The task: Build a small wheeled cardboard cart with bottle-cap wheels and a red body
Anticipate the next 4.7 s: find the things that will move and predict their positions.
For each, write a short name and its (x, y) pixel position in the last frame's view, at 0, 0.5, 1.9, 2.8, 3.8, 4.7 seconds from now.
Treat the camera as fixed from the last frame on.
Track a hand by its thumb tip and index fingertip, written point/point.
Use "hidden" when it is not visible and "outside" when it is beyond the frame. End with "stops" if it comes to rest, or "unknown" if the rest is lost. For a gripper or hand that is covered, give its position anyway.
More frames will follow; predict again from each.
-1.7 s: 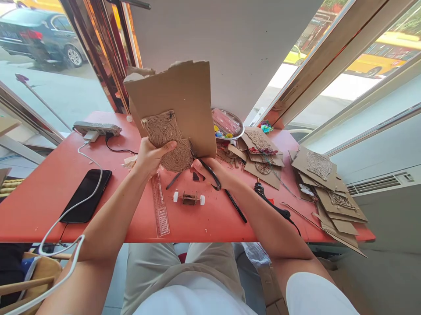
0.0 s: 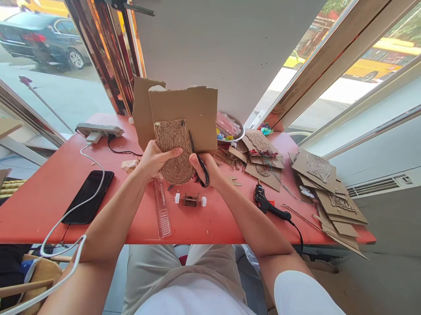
black-handled scissors: (199, 161) (198, 159) (212, 161) (192, 164) (193, 158) (210, 163)
twine-covered cardboard shape: (174, 151) (174, 151) (183, 159) (170, 166) (170, 170) (163, 170)
plain brown cardboard sheet: (184, 109) (185, 109) (193, 110) (177, 118) (177, 118) (171, 118)
left hand: (187, 151)/(178, 145) (190, 154)/(179, 146) (195, 162)/(189, 149) (173, 135)/(167, 134) (176, 138)/(168, 136) (177, 151)/(173, 153)
right hand: (178, 147)/(197, 172) (174, 148)/(197, 171) (186, 139)/(204, 162) (168, 155)/(194, 168) (170, 149)/(194, 169) (185, 165)/(215, 167)

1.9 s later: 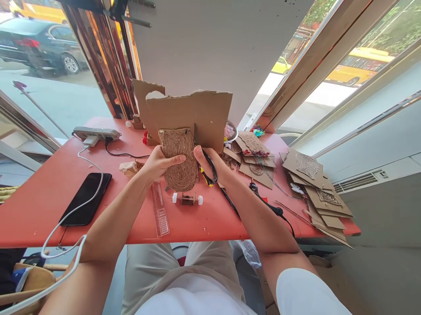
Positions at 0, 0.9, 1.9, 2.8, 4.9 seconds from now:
black-handled scissors: (207, 161) (188, 164) (189, 158) (205, 163) (199, 160)
twine-covered cardboard shape: (179, 159) (167, 167) (168, 170) (160, 171) (164, 172)
plain brown cardboard sheet: (187, 114) (173, 121) (173, 121) (167, 121) (158, 118)
left hand: (190, 162)/(185, 150) (170, 136)/(164, 136) (173, 139)/(165, 138) (173, 152)/(170, 154) (182, 158)/(167, 161)
right hand: (182, 140)/(200, 162) (165, 155)/(190, 168) (167, 150)/(190, 169) (181, 165)/(210, 167) (204, 159)/(203, 157)

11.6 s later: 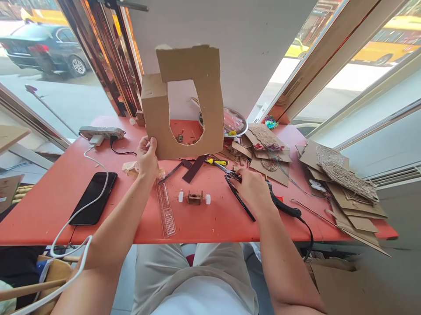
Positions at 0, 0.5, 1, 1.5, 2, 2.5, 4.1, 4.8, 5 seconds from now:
black-handled scissors: (230, 174) (231, 162) (235, 167) (232, 168) (235, 160) (225, 157) (212, 170) (213, 165) (221, 158)
plain brown cardboard sheet: (185, 103) (184, 108) (198, 106) (193, 111) (190, 109) (185, 109) (200, 109) (193, 131) (182, 133)
left hand: (153, 135)/(152, 141) (156, 136)/(153, 141) (166, 137)/(163, 141) (178, 146)/(173, 143) (177, 145)/(172, 142) (174, 142)/(169, 139) (190, 153)/(185, 149) (191, 152)/(188, 152) (186, 149)/(188, 150)
right hand: (233, 178)/(231, 176) (228, 154)/(227, 147) (220, 139)/(222, 131) (233, 163)/(233, 161) (234, 166)/(233, 168) (219, 155)/(209, 170) (195, 166)/(210, 179) (197, 158)/(210, 176) (199, 156)/(209, 170)

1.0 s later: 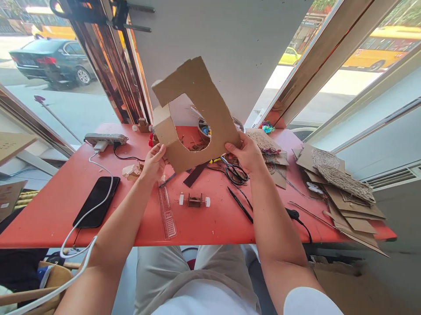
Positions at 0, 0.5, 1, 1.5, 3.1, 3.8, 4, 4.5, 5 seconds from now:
black-handled scissors: (234, 171) (231, 171) (233, 164) (222, 161) (210, 174) (212, 168) (219, 162) (235, 149) (212, 179)
plain brown cardboard sheet: (197, 114) (193, 118) (190, 117) (185, 116) (199, 117) (193, 137) (182, 139) (210, 139) (190, 181)
left hand: (168, 143)/(164, 146) (179, 151)/(174, 148) (178, 151)/(173, 148) (175, 148)/(170, 145) (190, 157)/(186, 154) (191, 157)/(188, 157) (186, 154)/(188, 155) (166, 140)/(160, 145) (184, 180)/(186, 179)
right hand: (218, 144)/(220, 136) (232, 167)/(232, 165) (233, 170)/(232, 172) (216, 159)/(208, 174) (195, 170)/(209, 183) (197, 162)/(209, 180) (198, 160)/(209, 174) (216, 152)/(223, 157) (204, 185)/(208, 187)

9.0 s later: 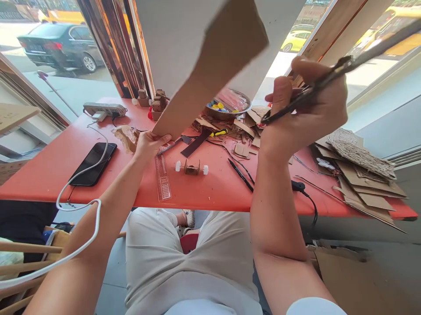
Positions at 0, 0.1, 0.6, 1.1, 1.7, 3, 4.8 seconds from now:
black-handled scissors: (332, 74) (302, 101) (204, 114) (210, 120) (194, 133) (195, 132) hidden
plain brown cardboard sheet: (204, 74) (186, 71) (181, 74) (154, 103) (137, 112) (140, 113) (185, 94)
left hand: (174, 137)/(165, 137) (176, 135)/(166, 136) (186, 138)/(178, 131) (179, 111)/(171, 111) (180, 108)/(168, 103) (187, 111)/(172, 110) (189, 158)/(187, 147)
right hand: (272, 78)/(271, 78) (243, 89)/(244, 94) (177, 128)/(194, 128) (190, 112)/(202, 135) (172, 127)/(185, 145) (173, 120)/(190, 143) unknown

